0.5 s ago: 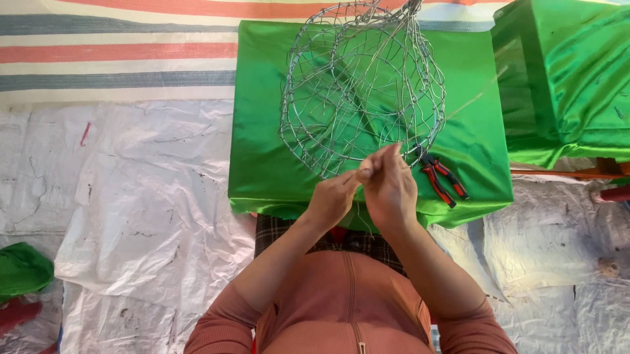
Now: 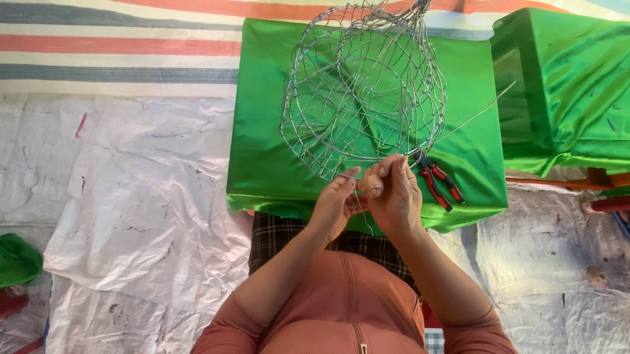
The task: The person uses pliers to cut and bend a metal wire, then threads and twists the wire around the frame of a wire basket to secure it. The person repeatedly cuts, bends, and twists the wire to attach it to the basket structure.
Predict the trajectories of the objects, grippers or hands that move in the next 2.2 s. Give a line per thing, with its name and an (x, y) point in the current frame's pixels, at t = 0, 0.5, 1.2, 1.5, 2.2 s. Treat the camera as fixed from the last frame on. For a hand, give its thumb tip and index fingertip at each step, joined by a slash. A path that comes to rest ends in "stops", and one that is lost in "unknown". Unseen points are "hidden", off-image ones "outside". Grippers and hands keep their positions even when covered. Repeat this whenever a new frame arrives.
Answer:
wire mesh basket: (362, 91) (362, 98) (368, 102) (371, 101) (376, 105)
thin metal wire strand: (406, 157) (402, 161) (377, 159) (380, 158) (376, 169)
left hand: (353, 180)/(359, 170) (354, 188)/(362, 191) (367, 190)/(378, 186) (364, 188)/(376, 185) (355, 198)/(367, 187)
right hand: (407, 160)/(384, 175) (401, 150)/(378, 164) (377, 115)/(360, 131) (384, 92)/(364, 111) (434, 181)/(443, 180)

